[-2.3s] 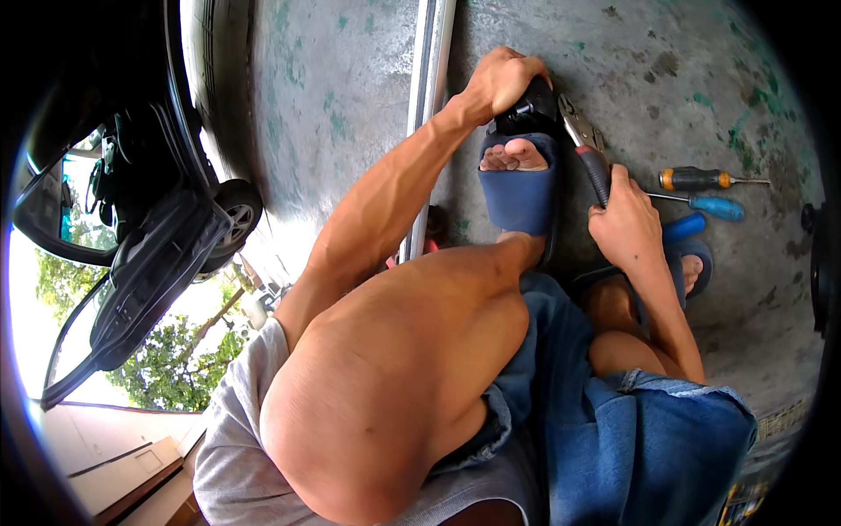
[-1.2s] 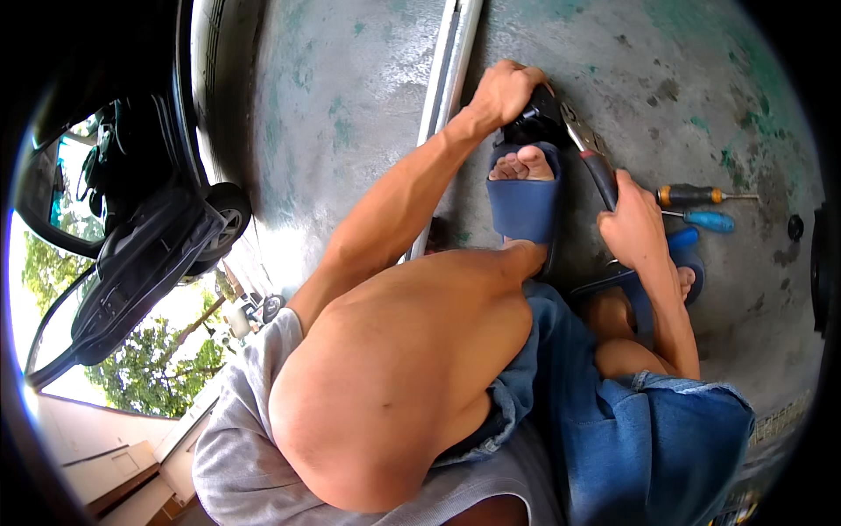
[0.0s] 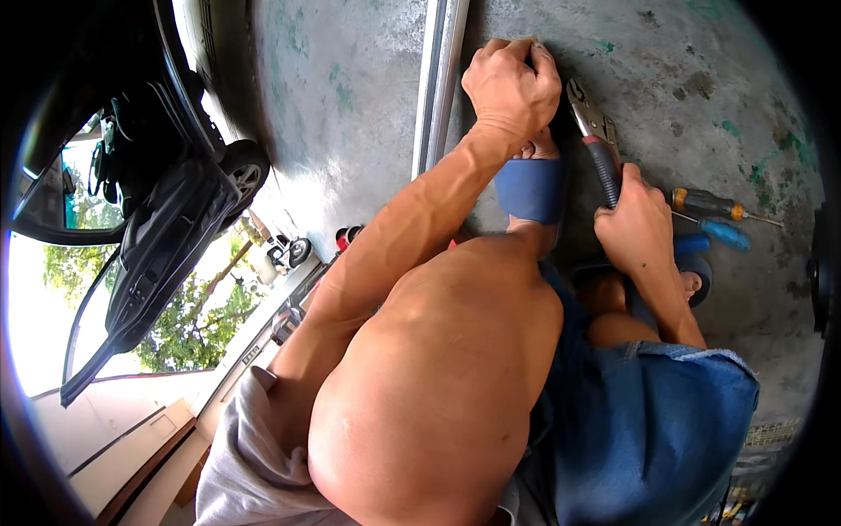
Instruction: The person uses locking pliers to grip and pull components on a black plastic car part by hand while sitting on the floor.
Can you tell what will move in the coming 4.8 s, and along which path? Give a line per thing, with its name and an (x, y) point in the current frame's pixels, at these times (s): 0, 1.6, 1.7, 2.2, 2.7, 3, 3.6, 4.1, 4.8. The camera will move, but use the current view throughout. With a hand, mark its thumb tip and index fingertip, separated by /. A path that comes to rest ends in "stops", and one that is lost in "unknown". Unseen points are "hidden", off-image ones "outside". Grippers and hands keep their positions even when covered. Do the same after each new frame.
black plastic car part: (557, 116) (552, 99) (555, 103) (557, 101) (552, 85) (533, 64) (614, 33) (594, 47) (596, 45)
locking pliers with red and black grip: (595, 139) (598, 136) (597, 136) (598, 134) (598, 129) (598, 104) (667, 149) (633, 149) (610, 137)
left hand: (538, 47)/(531, 50) (528, 40)/(524, 53) (534, 40)/(528, 53) (539, 41)/(532, 52) (548, 50)/(535, 41) (538, 35)/(542, 17) (633, 44)/(651, 24) (610, 60)/(624, 19) (608, 76)/(615, 10)
right hand: (614, 207)/(624, 187) (608, 197)/(615, 165) (612, 197)/(619, 165) (609, 198)/(621, 179) (604, 192)/(619, 178) (601, 177)/(612, 153) (663, 198)/(659, 164) (625, 245)/(629, 194) (623, 241)/(628, 222)

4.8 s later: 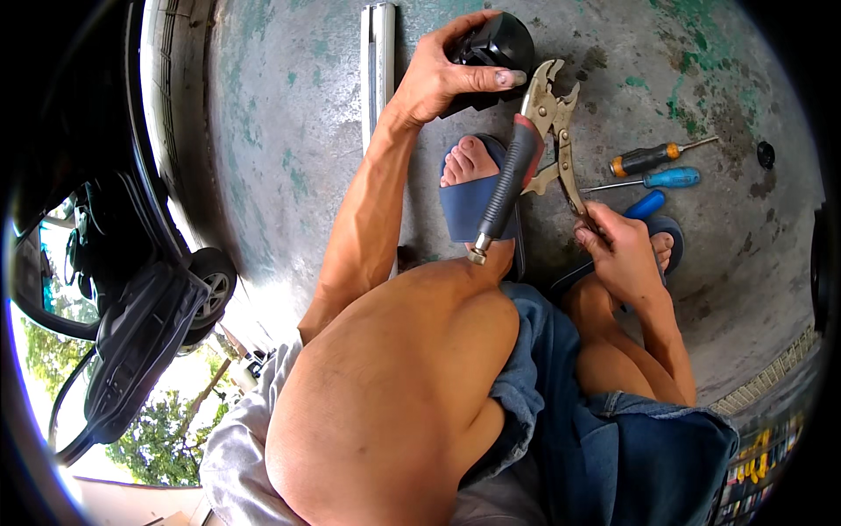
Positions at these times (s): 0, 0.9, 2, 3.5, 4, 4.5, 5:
black plastic car part: (495, 55) (552, 62) (494, 46) (505, 51) (508, 69) (508, 83) (516, 88)
locking pliers with red and black grip: (539, 142) (577, 143) (639, 174) (603, 132) (603, 125) (592, 129) (583, 120)
left hand: (509, 70)/(505, 24) (570, 104)/(551, 23) (462, 7)/(486, 15) (539, 113)/outside (541, 132)/outside (533, 142)/(471, 16) (538, 139)/(491, 22)
right hand: (584, 233)/(582, 211) (549, 173)/(536, 152) (660, 216)/(612, 139) (590, 165)/(602, 153) (583, 157)/(609, 154) (577, 163)/(599, 154) (572, 163)/(591, 145)

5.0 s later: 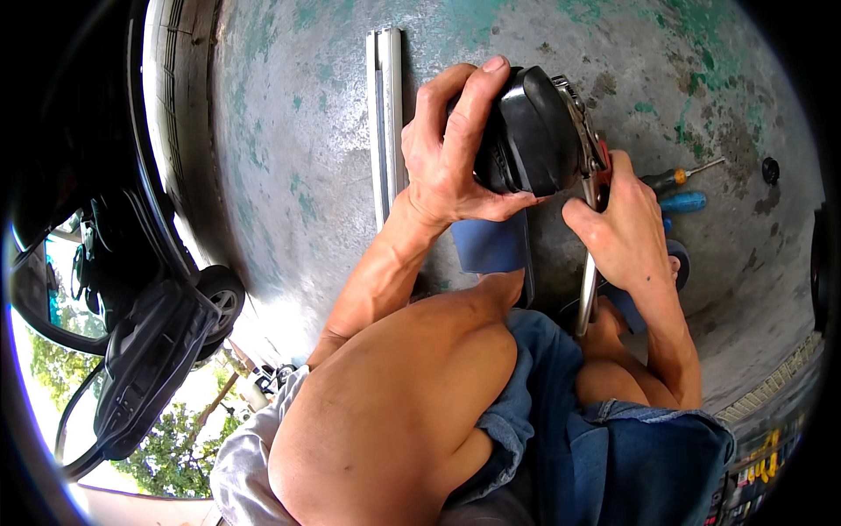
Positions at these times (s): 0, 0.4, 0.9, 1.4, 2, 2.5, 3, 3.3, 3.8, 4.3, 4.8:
black plastic car part: (528, 131) (524, 127) (515, 121) (513, 120) (509, 116) (515, 117) (503, 122) (501, 124) (532, 137) (512, 134) (517, 123)
locking pliers with red and black grip: (591, 153) (587, 149) (586, 146) (583, 143) (579, 141) (580, 139) (578, 140) (578, 141) (574, 145) (551, 145) (555, 142)
left hand: (548, 179)/(505, 65) (549, 188)/(481, 59) (545, 176)/(471, 53) (543, 165)/(470, 48) (538, 163)/(464, 48) (545, 166)/(462, 48) (536, 176)/(442, 59) (536, 176)/(440, 59) (547, 171)/(496, 72) (528, 169)/(486, 77) (538, 161)/(485, 68)
right hand: (581, 198)/(598, 177) (580, 192)/(602, 178) (575, 190)/(601, 177) (570, 189)/(598, 174) (569, 186)/(596, 173) (574, 181)/(602, 171) (577, 188)/(605, 171) (586, 179)/(608, 169) (574, 180)/(586, 170) (560, 179)/(569, 170) (557, 172)/(570, 168)

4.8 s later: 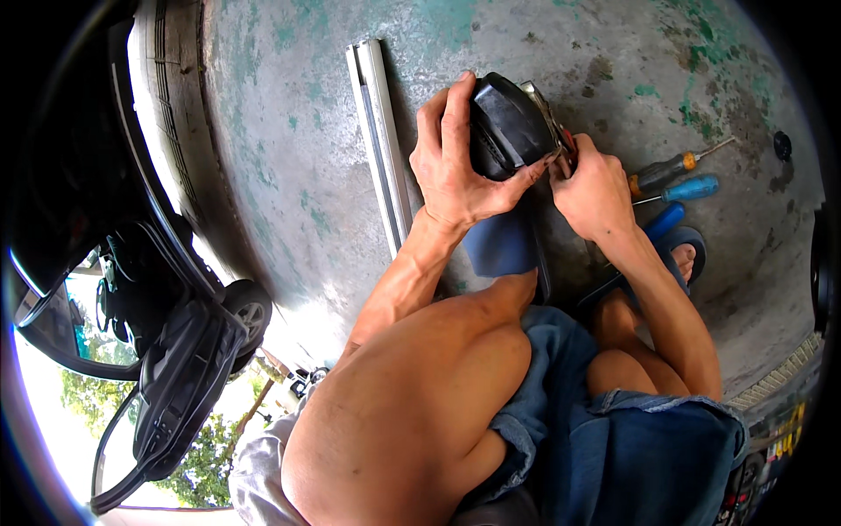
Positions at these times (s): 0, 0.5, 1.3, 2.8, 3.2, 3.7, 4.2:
black plastic car part: (509, 126) (499, 136) (453, 111) (510, 165) (518, 197) (509, 193) (504, 180)
locking pliers with red and black grip: (556, 134) (548, 138) (642, 157) (610, 169) (586, 162) stops
left hand: (537, 161)/(465, 74) (526, 164)/(459, 86) (508, 149)/(402, 64) (546, 204)/(445, 108) (540, 242)/(441, 151) (537, 262)/(432, 150) (545, 241)/(422, 139)
right hand: (560, 166)/(574, 160) (549, 180)/(566, 150) (638, 162)/(608, 126) (596, 220)/(608, 148) (587, 214)/(611, 144) (587, 212)/(612, 142) (584, 207)/(609, 142)

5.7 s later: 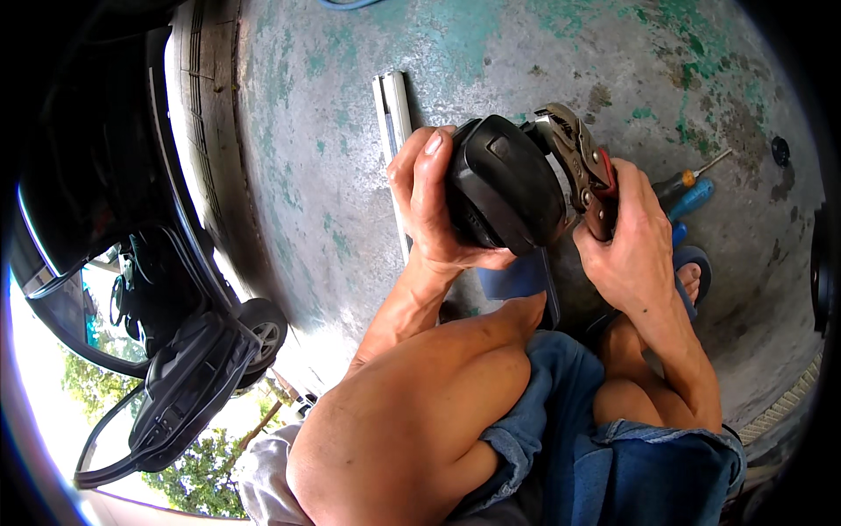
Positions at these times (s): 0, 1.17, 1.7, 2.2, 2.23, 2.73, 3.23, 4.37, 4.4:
black plastic car part: (507, 184) (506, 185) (546, 188) (534, 185) (534, 184) (540, 159) (546, 144) (555, 146) (564, 142)
locking pliers with red and black grip: (582, 171) (579, 171) (593, 173) (578, 177) (577, 177) (585, 170) (608, 192) hidden hidden
left hand: (536, 209)/(440, 136) (530, 209)/(447, 133) (573, 222)/(509, 137) (550, 212)/(503, 133) (549, 211)/(502, 132) (560, 201)/(509, 106) (569, 182)/(519, 91) (576, 189)/(523, 94) (581, 186)/(529, 91)
right hand: (596, 214)/(605, 166) (586, 210)/(601, 173) (598, 203)/(603, 179) (584, 205)/(596, 196) (583, 204)/(595, 196) (588, 200)/(598, 188) (591, 193)/(597, 175) (606, 194)/(618, 168) (608, 192)/(621, 168)

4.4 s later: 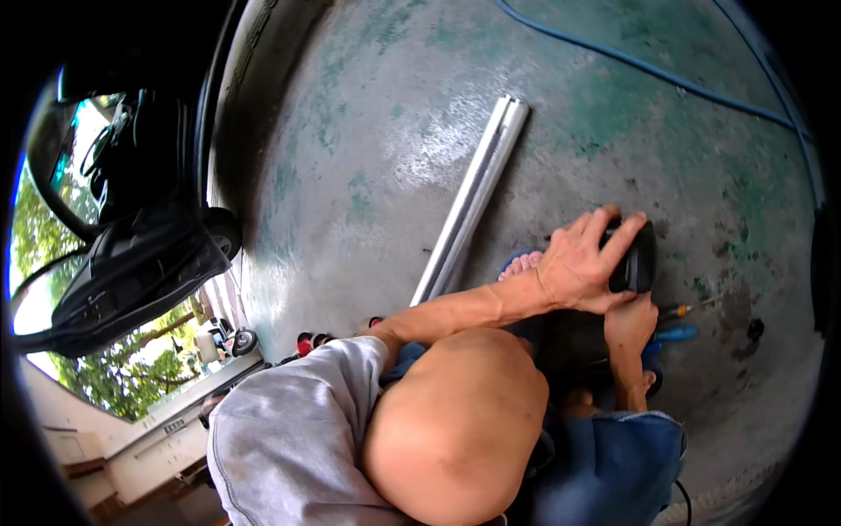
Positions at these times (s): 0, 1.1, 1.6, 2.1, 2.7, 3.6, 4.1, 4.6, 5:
black plastic car part: (631, 259) (596, 201) (598, 192) (591, 190) (581, 187) (582, 195) (588, 198) (591, 177) (585, 165)
locking pliers with red and black grip: hidden (614, 260) (605, 256) (602, 260) (593, 257) (597, 253) (617, 222) (616, 210) (604, 228)
left hand: (618, 291)/(635, 214) (611, 240)/(590, 162) (624, 198)/(593, 160) (608, 198)/(587, 168) (596, 194)/(579, 163) (599, 196)/(581, 159) (611, 149)/(588, 150) (597, 129)/(579, 157) (599, 157)/(583, 151)
right hand: (617, 294)/(635, 281) (601, 310)/(620, 292) (592, 307)/(607, 294) (592, 314)/(605, 294) (581, 316)/(598, 281) (593, 305)/(606, 280) (622, 282)/(635, 266) (631, 272)/(646, 256) (599, 275)/(620, 274)

